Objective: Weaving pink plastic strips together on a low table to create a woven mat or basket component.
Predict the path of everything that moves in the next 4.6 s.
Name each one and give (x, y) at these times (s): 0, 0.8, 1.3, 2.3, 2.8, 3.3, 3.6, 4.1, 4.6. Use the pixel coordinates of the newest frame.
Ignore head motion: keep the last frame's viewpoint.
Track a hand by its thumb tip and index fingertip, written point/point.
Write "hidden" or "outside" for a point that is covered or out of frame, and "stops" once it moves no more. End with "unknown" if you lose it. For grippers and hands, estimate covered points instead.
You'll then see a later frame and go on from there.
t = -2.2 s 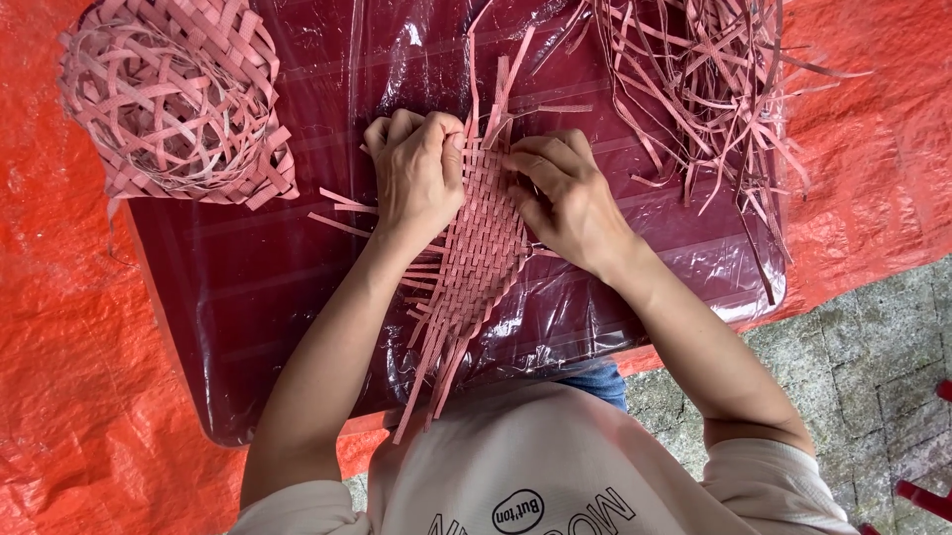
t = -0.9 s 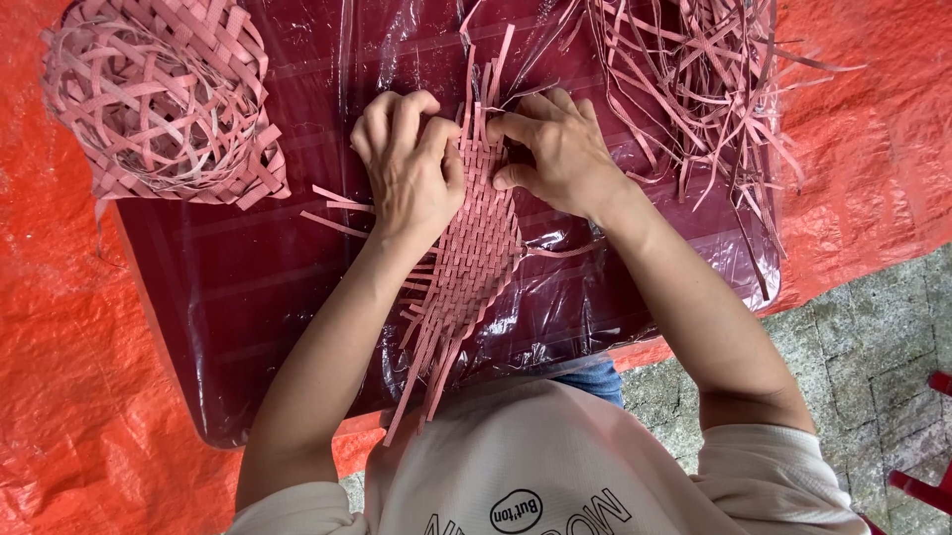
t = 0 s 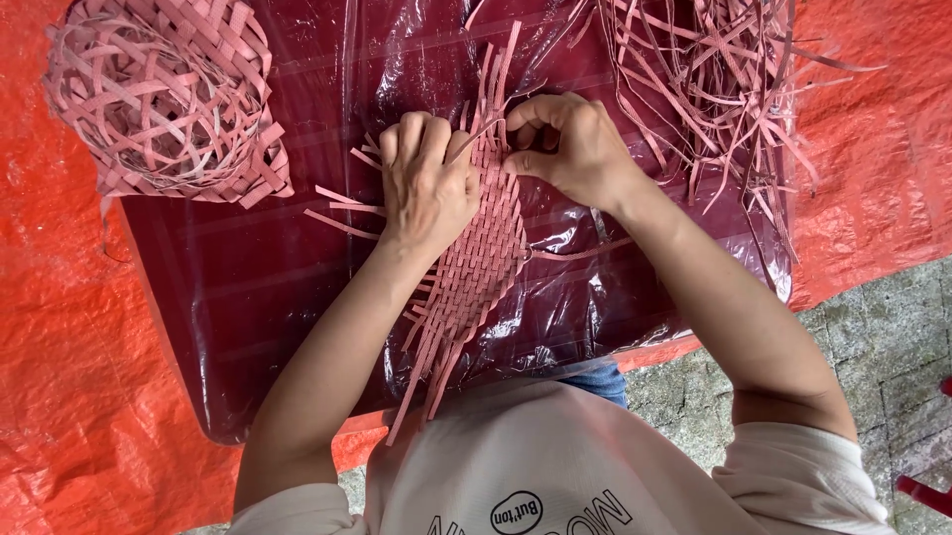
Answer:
pink woven strip mat: (479, 245) (477, 247) (475, 248) (479, 251) (482, 254) (478, 255) (477, 258) (474, 261) (469, 264)
left hand: (455, 164)/(455, 141) (458, 156)/(469, 144) (460, 153)/(465, 140) (464, 158)/(475, 157) (428, 141)/(444, 129) (434, 150)/(443, 132) (430, 228)/(436, 208) (442, 221)/(448, 207) (371, 327)/(375, 317)
right hand: (505, 172)/(509, 134) (503, 136)/(513, 154) (498, 154)/(493, 120) (495, 165)/(488, 146) (456, 224)/(481, 157) (459, 230)/(466, 143) (458, 246)/(462, 141) (453, 238)/(463, 141) (449, 230)/(461, 139)

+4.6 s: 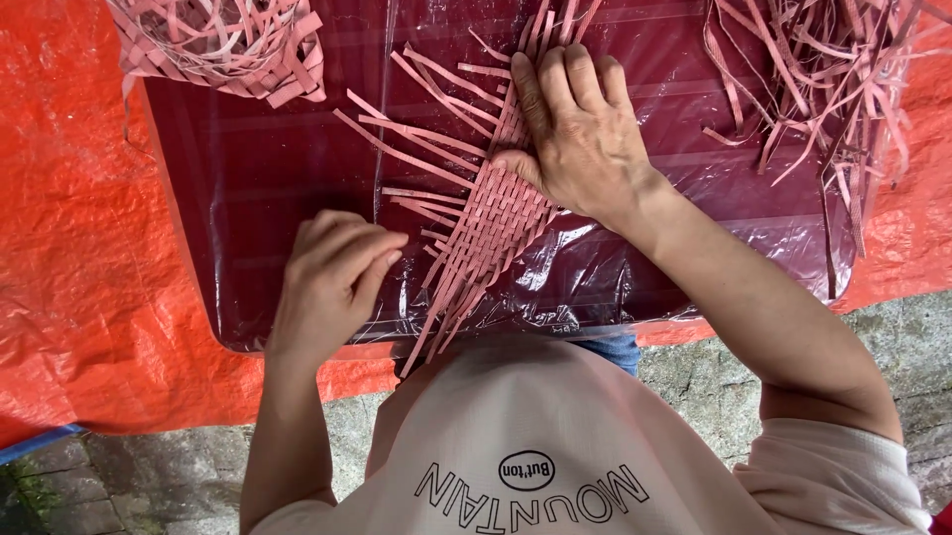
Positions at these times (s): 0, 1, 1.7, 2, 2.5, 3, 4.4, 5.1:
left hand: (395, 251)/(401, 241) (525, 147)/(541, 71) (535, 157)/(525, 71) (535, 157)/(524, 72) (535, 154)/(523, 68) (534, 155)/(532, 73) stops
right hand: (492, 159)/(521, 54) (501, 152)/(531, 57) (617, 68)/(598, 50) (572, 75)/(568, 53) (565, 73)/(567, 55) (573, 39)/(584, 28) (561, 41)/(576, 22) (554, 26)/(564, 20)

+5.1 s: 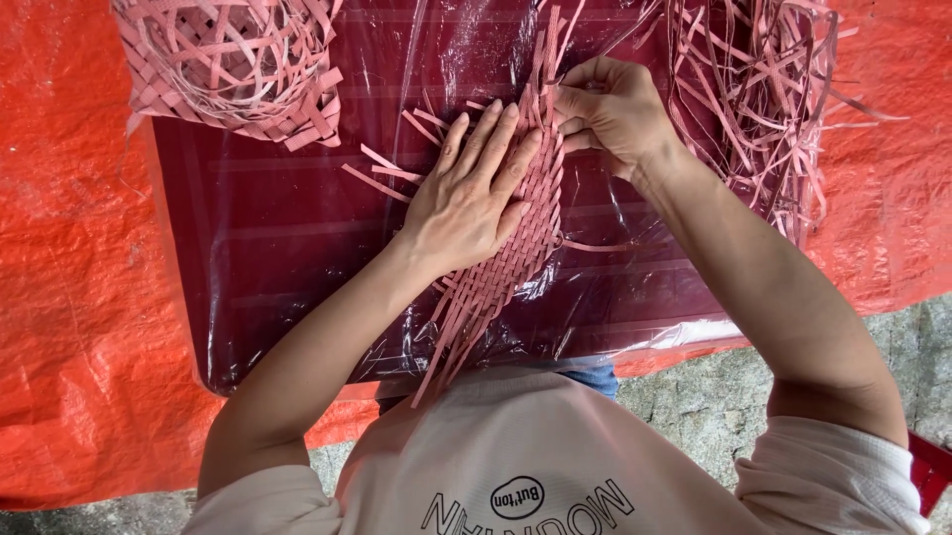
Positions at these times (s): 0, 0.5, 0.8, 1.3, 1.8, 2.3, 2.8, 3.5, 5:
right hand: (552, 95)/(560, 91) (551, 104)/(542, 100) (557, 130)/(545, 121) (554, 118)/(557, 128) (548, 119)/(546, 126) (548, 115)/(548, 127) (551, 123)/(546, 129) (558, 128)/(550, 126) (543, 115)/(531, 120)

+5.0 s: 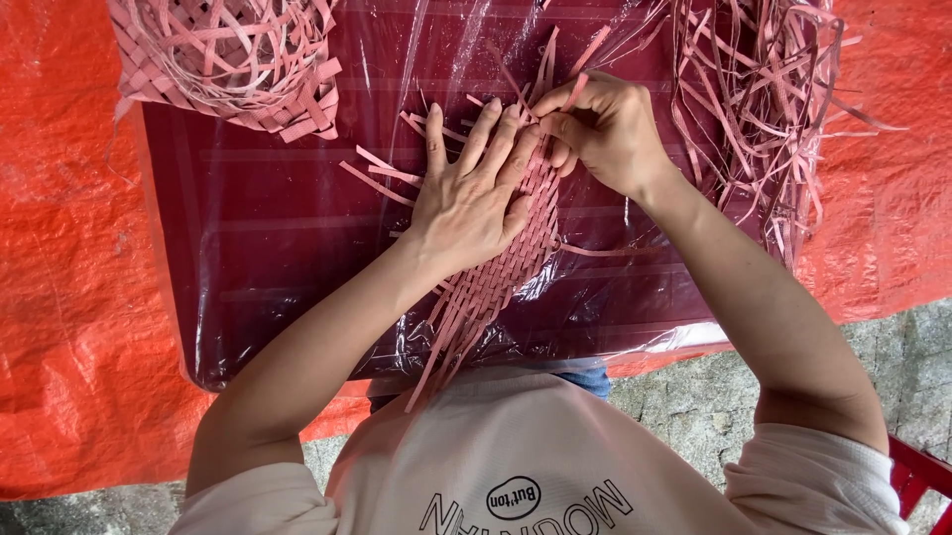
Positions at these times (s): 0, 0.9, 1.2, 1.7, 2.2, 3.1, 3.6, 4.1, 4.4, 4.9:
right hand: (548, 112)/(536, 117) (586, 106)/(572, 99) (549, 96)/(554, 109) (532, 115)/(563, 101) (535, 111)/(558, 111) (540, 122)/(550, 116) (529, 128)/(552, 119) (530, 125)/(547, 116) (531, 125)/(551, 120) (535, 122)/(548, 113)

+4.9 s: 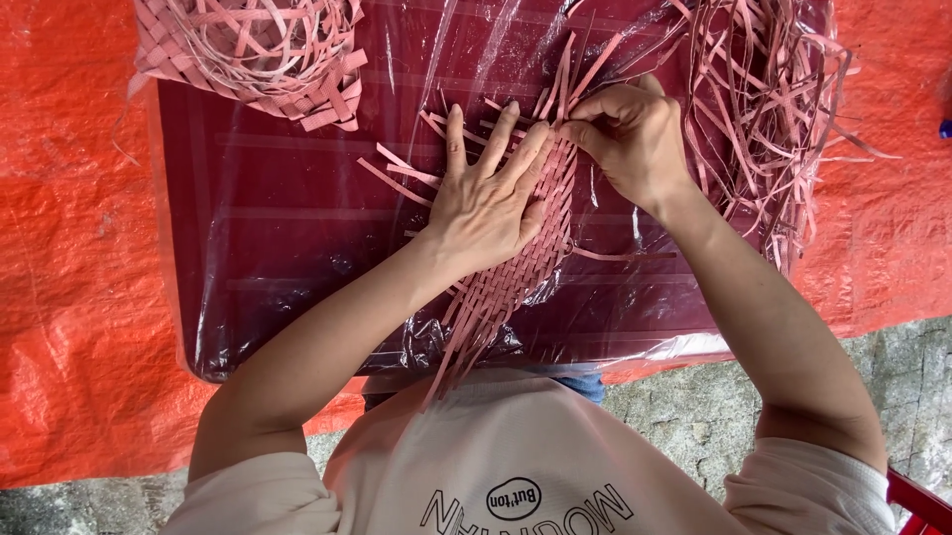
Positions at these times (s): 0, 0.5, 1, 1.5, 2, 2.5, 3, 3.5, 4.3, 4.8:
left hand: (548, 200)/(551, 132) (550, 201)/(550, 135) (550, 202)/(547, 134) (550, 200)/(550, 132) (552, 201)/(552, 130) (552, 203)/(558, 116) stops
right hand: (558, 128)/(571, 120) (553, 124)/(561, 122) (567, 126)/(571, 133) (566, 126)/(579, 131) (559, 141)/(560, 124) (564, 134)/(583, 133) (569, 132)/(578, 132) (581, 137)/(583, 120) (601, 138)/(568, 136) (579, 122)/(598, 46)

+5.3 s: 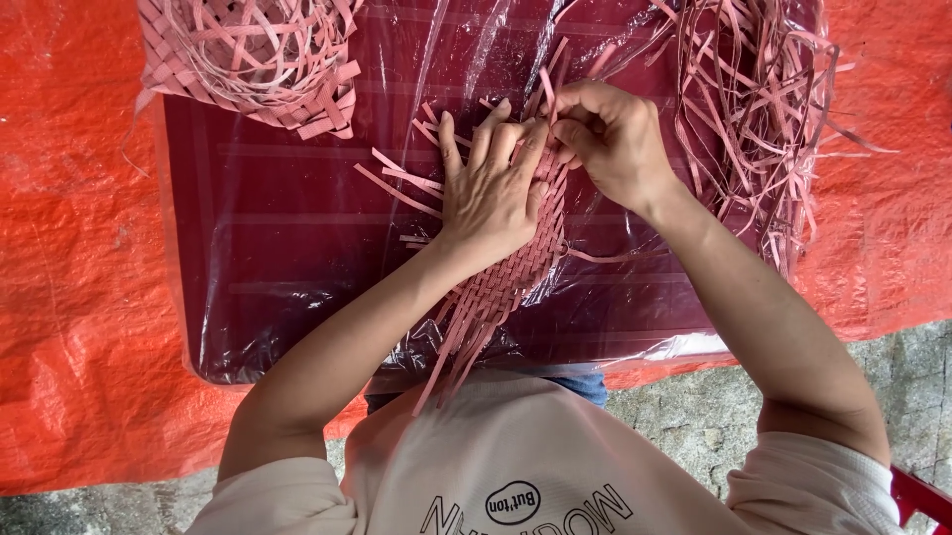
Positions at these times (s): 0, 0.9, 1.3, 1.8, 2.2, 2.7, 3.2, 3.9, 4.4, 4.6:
left hand: (543, 186)/(541, 123) (537, 180)/(541, 123) (538, 188)/(555, 145) (543, 185)/(546, 136) (544, 184)/(535, 122) (545, 181)/(536, 130) (544, 188)/(540, 128) (543, 188)/(544, 129) (550, 184)/(527, 128) (549, 184)/(528, 146)
right hand: (562, 115)/(549, 125) (564, 128)/(578, 135) (566, 116)/(574, 104) (553, 150)/(556, 128) (566, 132)/(559, 134) (576, 128)/(558, 131) (578, 135)/(554, 141) (547, 116)/(547, 122) (548, 122)/(543, 119) (554, 120)/(547, 119)

